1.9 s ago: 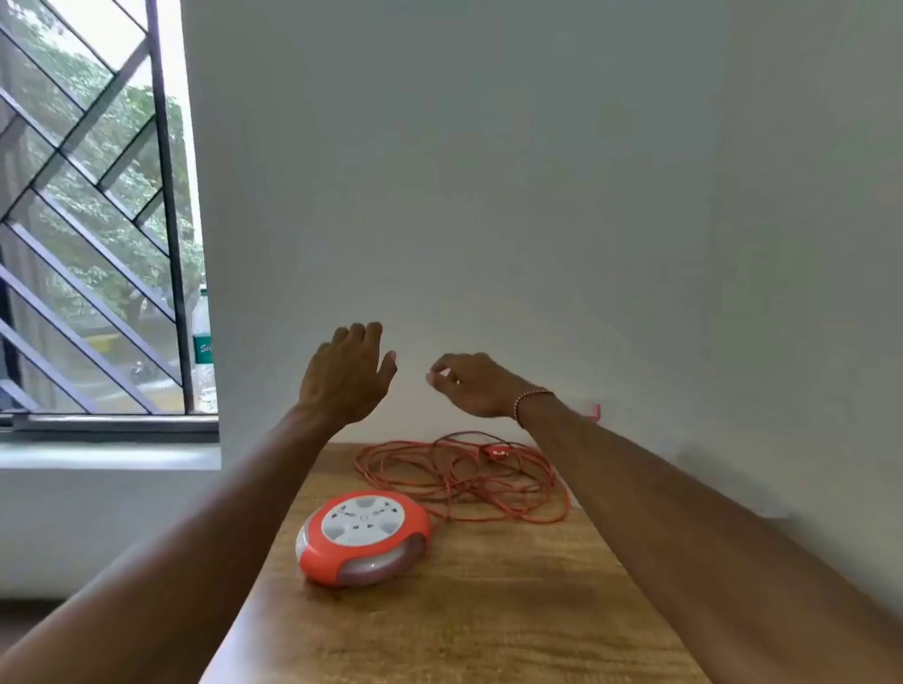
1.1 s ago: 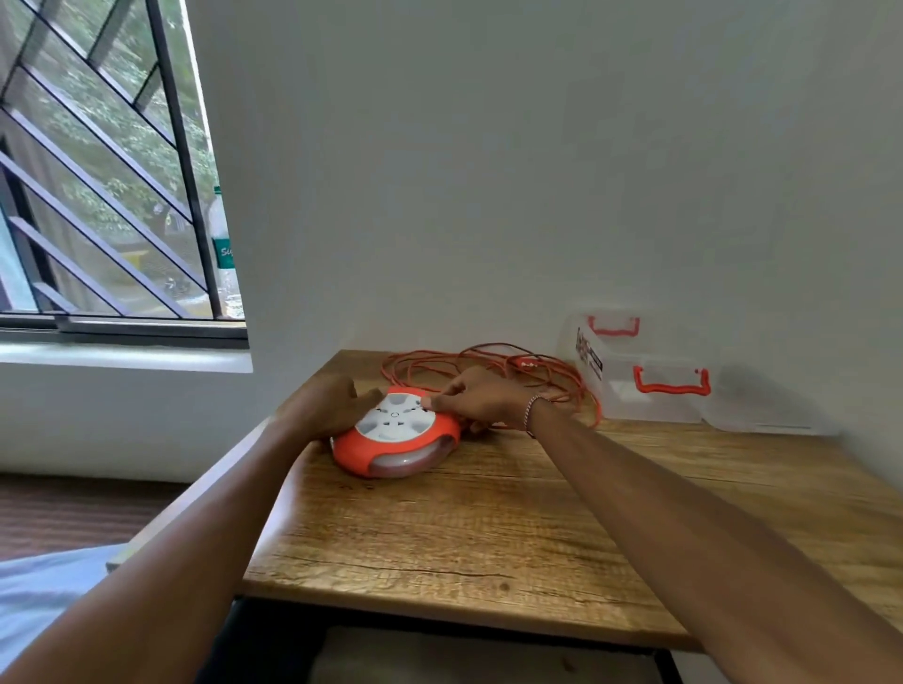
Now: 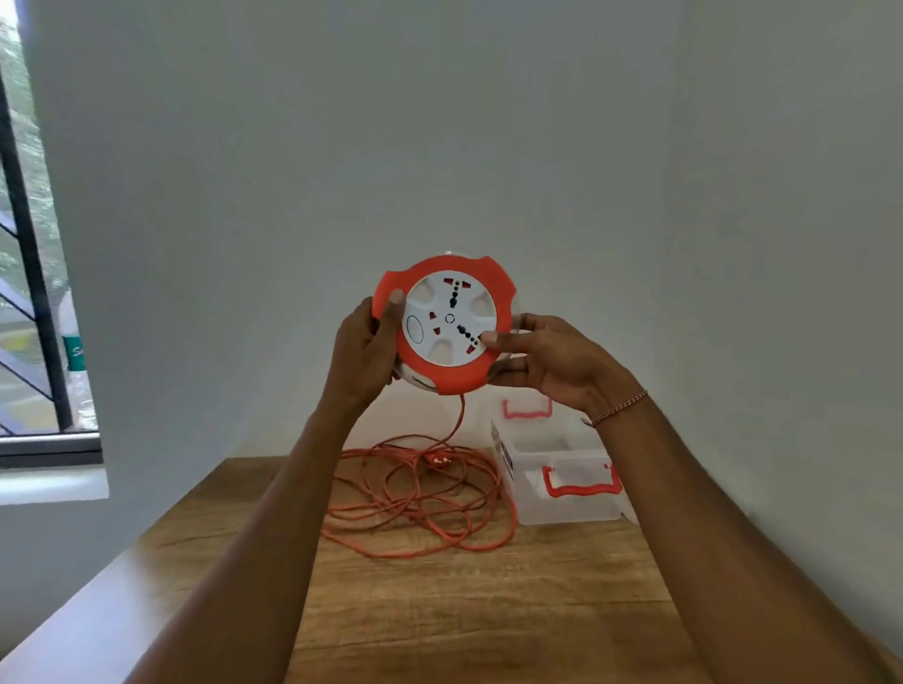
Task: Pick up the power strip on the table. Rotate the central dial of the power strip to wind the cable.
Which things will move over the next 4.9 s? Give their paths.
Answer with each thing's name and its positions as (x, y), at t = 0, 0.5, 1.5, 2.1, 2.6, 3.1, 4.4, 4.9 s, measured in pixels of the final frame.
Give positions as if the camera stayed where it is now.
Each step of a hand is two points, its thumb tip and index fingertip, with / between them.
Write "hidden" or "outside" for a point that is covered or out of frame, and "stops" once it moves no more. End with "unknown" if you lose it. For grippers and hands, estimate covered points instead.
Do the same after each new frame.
left hand: (399, 296)/(406, 309) (398, 293)/(409, 307) (398, 287)/(414, 301) (388, 283)/(402, 305) (404, 288)/(416, 307) (404, 283)/(416, 305) (380, 283)/(401, 302) (400, 283)/(416, 306)
right hand: (482, 344)/(484, 330) (486, 348)/(492, 325) (475, 369)/(436, 333) (475, 369)/(429, 333) (468, 382)/(441, 342) (451, 349)/(444, 301) (485, 298)/(503, 285) (463, 374)/(429, 326)

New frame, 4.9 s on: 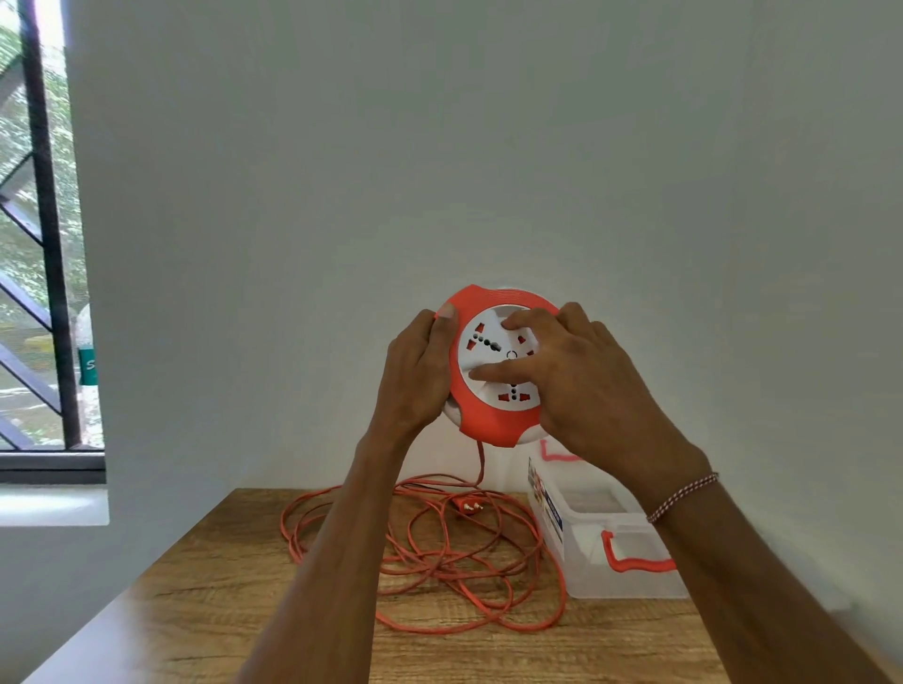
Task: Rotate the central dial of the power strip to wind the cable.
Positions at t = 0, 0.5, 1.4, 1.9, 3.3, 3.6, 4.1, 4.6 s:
right hand: (513, 418)/(476, 359) (486, 363)/(521, 318) (495, 390)/(506, 328) (521, 396)/(500, 358) (514, 411)/(481, 360) (509, 413)/(494, 350) (498, 358)/(524, 313) (515, 409)/(485, 355)

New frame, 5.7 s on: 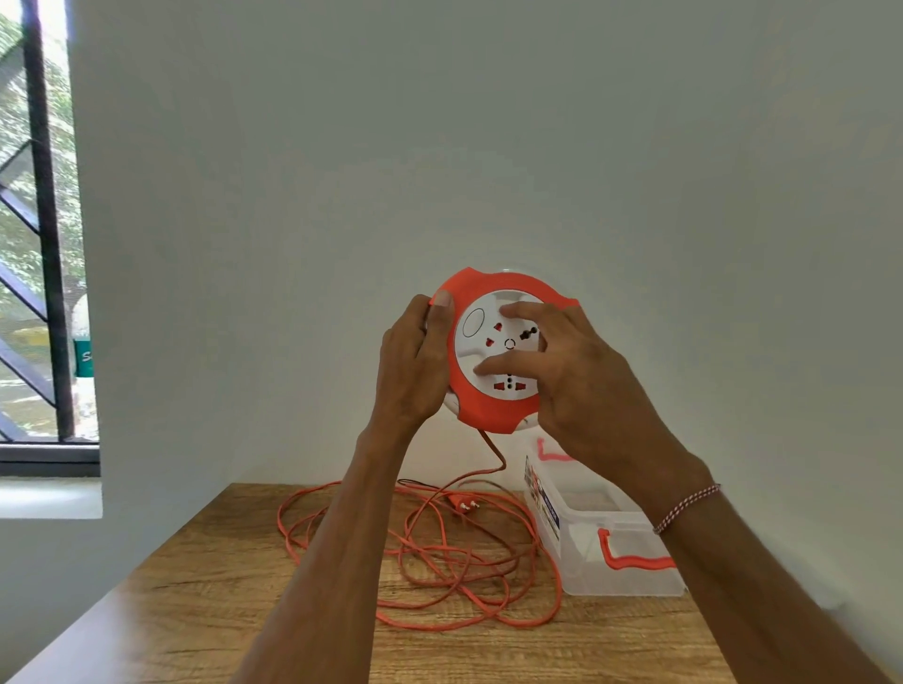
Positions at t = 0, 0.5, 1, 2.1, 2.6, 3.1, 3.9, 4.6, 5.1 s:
round orange and white power strip reel with cable: (504, 348) (512, 356) (509, 352) (520, 360) (511, 356) (518, 357) (511, 357) (520, 364) (508, 354)
left hand: (440, 297)/(452, 317) (457, 301)/(466, 323) (448, 300)/(458, 316) (460, 304)/(467, 319) (452, 301)/(460, 321) (459, 300)/(464, 324) (455, 301)/(464, 319) (462, 306)/(471, 319) (446, 301)/(460, 313)
right hand: (516, 406)/(492, 361) (513, 395)/(499, 331) (510, 357)/(526, 314) (491, 365)/(530, 314) (514, 415)/(490, 360) (489, 371)/(525, 311) (514, 417)/(494, 359) (497, 360)/(537, 314) (513, 406)/(491, 351)

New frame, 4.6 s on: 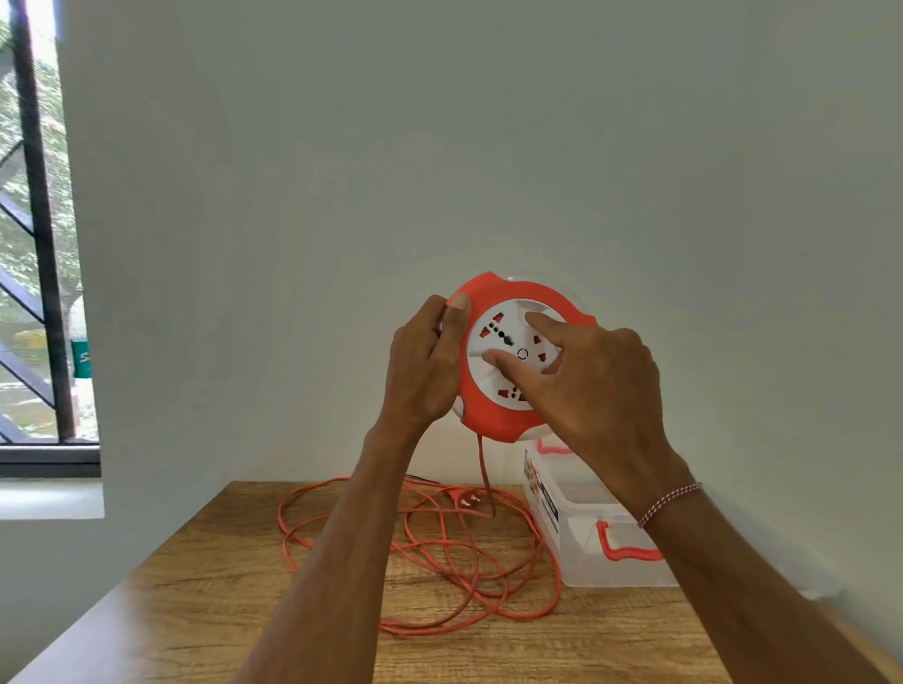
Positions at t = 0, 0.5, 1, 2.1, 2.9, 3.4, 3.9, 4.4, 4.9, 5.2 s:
right hand: (492, 353)/(532, 307) (510, 399)/(487, 344) (492, 353)/(524, 304) (495, 379)/(513, 316) (511, 399)/(488, 353) (489, 365)/(522, 308) (515, 408)/(486, 359) (487, 377)/(520, 318) (516, 401)/(497, 360) (510, 411)/(483, 358)

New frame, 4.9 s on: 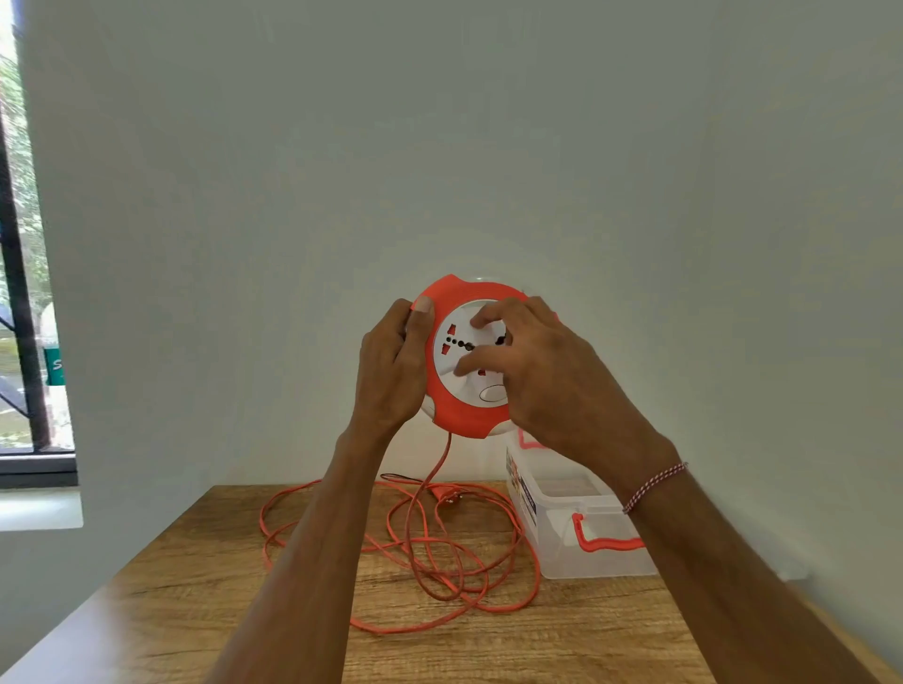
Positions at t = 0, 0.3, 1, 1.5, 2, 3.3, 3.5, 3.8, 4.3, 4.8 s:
right hand: (488, 399)/(469, 358) (483, 409)/(456, 356) (465, 364)/(485, 315) (481, 404)/(463, 363) (460, 379)/(481, 314) (460, 354)/(496, 297) (477, 353)/(491, 312) (484, 401)/(462, 352) (462, 364)/(488, 302) (489, 390)/(474, 355)

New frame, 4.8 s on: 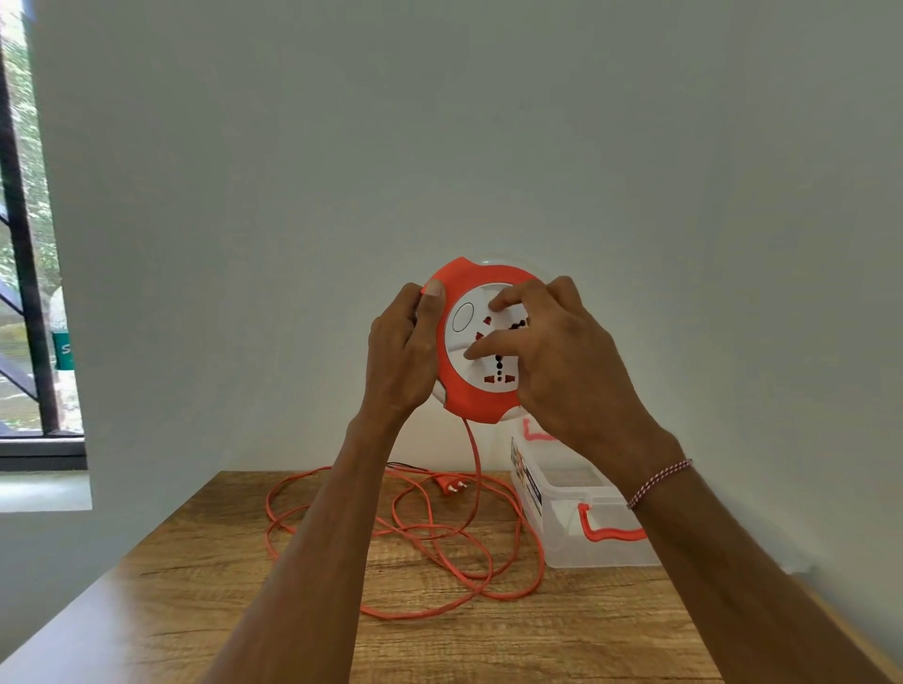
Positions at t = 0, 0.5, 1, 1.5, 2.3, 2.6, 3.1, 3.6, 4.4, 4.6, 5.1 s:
right hand: (499, 378)/(484, 343) (481, 374)/(486, 307) (502, 351)/(502, 314) (489, 387)/(475, 324) (494, 395)/(471, 343) (489, 387)/(475, 321) (495, 346)/(503, 317) (492, 397)/(469, 340) (499, 385)/(478, 356) (493, 400)/(471, 358) (471, 356)/(502, 298)

